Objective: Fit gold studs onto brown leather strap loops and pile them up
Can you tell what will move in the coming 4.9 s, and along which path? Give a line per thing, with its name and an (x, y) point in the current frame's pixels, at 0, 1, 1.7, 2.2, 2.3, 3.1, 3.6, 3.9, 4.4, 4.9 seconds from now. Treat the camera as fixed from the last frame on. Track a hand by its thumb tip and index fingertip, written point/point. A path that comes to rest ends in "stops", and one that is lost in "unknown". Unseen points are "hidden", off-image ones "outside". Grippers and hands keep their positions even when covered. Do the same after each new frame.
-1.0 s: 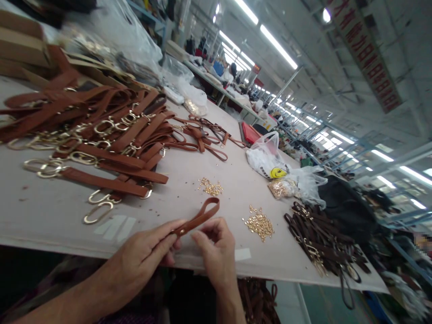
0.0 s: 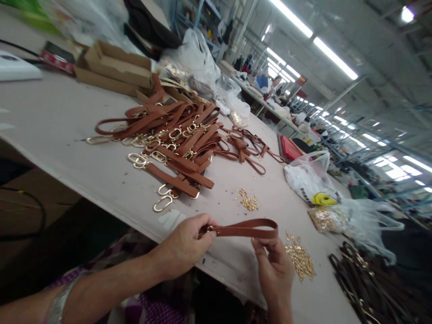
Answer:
brown leather strap loop with gold clasp: (171, 180) (171, 180) (171, 180) (173, 182) (176, 182) (208, 180) (219, 196) (223, 201) (222, 211) (221, 224)
left hand: (217, 232)/(218, 237) (208, 234)/(218, 238) (215, 245)/(226, 245) (157, 169)/(167, 167) (156, 170)/(164, 168) (184, 193)/(188, 187) (201, 218)/(204, 207) (206, 221)/(209, 209) (206, 215)/(214, 213) (212, 247)/(221, 243)
right hand: (258, 241)/(256, 241) (222, 240)/(225, 241) (229, 241)/(242, 233) unknown

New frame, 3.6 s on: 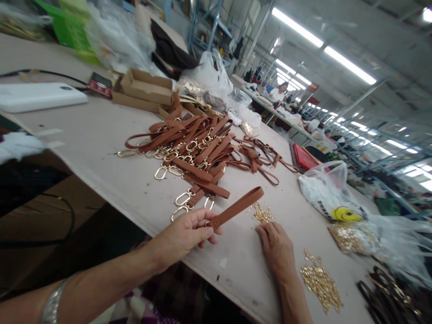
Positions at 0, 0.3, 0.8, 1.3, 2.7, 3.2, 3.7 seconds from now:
brown leather strap loop with gold clasp: (234, 209) (238, 214) (238, 225) (237, 238) (253, 229) (241, 231) (249, 239)
left hand: (218, 231)/(220, 219) (223, 235)/(225, 222) (223, 228)/(230, 226) (229, 262)/(237, 258) (235, 244)/(235, 233) (219, 243)/(230, 233) (228, 254)/(230, 256)
right hand: (259, 227)/(259, 231) (258, 227)/(257, 230) (259, 230)/(255, 232) (239, 251)/(235, 251) (311, 286)/(311, 282) (313, 286)/(311, 282) (246, 269)/(248, 267)

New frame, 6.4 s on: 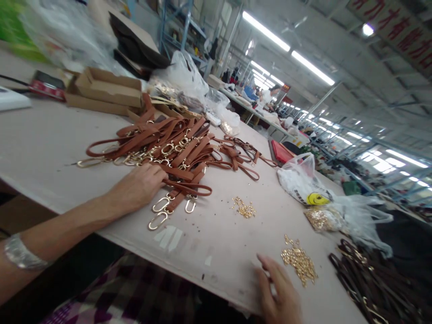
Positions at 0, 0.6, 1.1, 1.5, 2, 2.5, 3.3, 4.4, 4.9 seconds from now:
brown leather strap loop with gold clasp: (186, 187) (198, 184) (221, 226) (224, 230) (228, 234) (240, 245) (229, 232) (229, 237) (227, 235)
left hand: (163, 180)/(164, 185) (179, 206)/(183, 198) (202, 242)/(209, 226) (204, 255)/(217, 242) (207, 261)/(222, 250) (218, 268)/(224, 257) (209, 249)/(212, 236) (198, 252)/(208, 255) (201, 256)/(212, 256)

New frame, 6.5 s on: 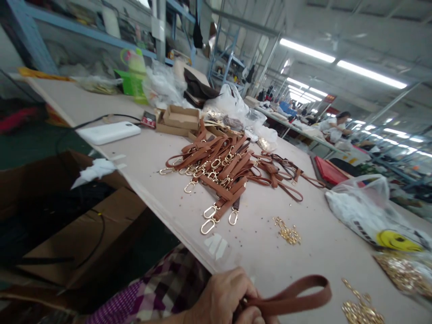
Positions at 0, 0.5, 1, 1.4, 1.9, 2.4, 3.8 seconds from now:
brown leather strap loop with gold clasp: (229, 202) (229, 202) (231, 198) (234, 201) (253, 222) (265, 235) (278, 245)
left hand: (247, 311)/(256, 310) (238, 239)/(239, 231) (216, 212)/(214, 217) (218, 210)/(215, 218) (240, 245)/(244, 234) (248, 261)/(259, 253) (259, 268)/(261, 254)

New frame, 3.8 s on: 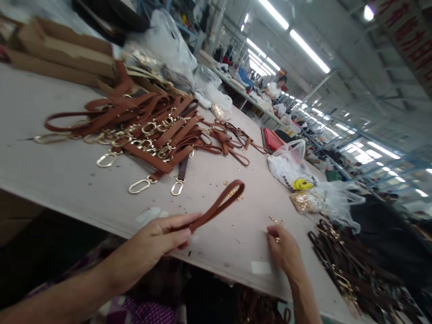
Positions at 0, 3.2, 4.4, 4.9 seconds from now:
brown leather strap loop with gold clasp: (147, 158) (162, 150) (199, 201) (209, 210)
left hand: (192, 232)/(199, 218) (152, 150)/(161, 150) (189, 222)/(197, 215) (191, 234)/(203, 225)
right hand: (270, 234)/(267, 231) (245, 245)/(242, 235) (193, 227)/(193, 224) (191, 236)/(193, 234)

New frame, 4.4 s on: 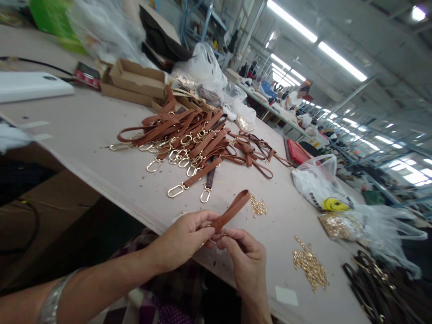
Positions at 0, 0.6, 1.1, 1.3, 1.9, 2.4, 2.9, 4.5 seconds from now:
brown leather strap loop with gold clasp: (230, 212) (239, 221) (246, 230) (244, 224) (237, 207) (243, 226) (244, 226) (248, 259)
left hand: (221, 231)/(228, 225) (223, 243)/(233, 236) (229, 249)/(232, 240) unknown
right hand: (225, 236)/(224, 234) (222, 245)/(224, 243) (246, 246)/(250, 244) (294, 237)/(292, 233) (296, 233)/(291, 227) (237, 246)/(238, 241) (231, 249)/(229, 244) (225, 279)/(219, 264)

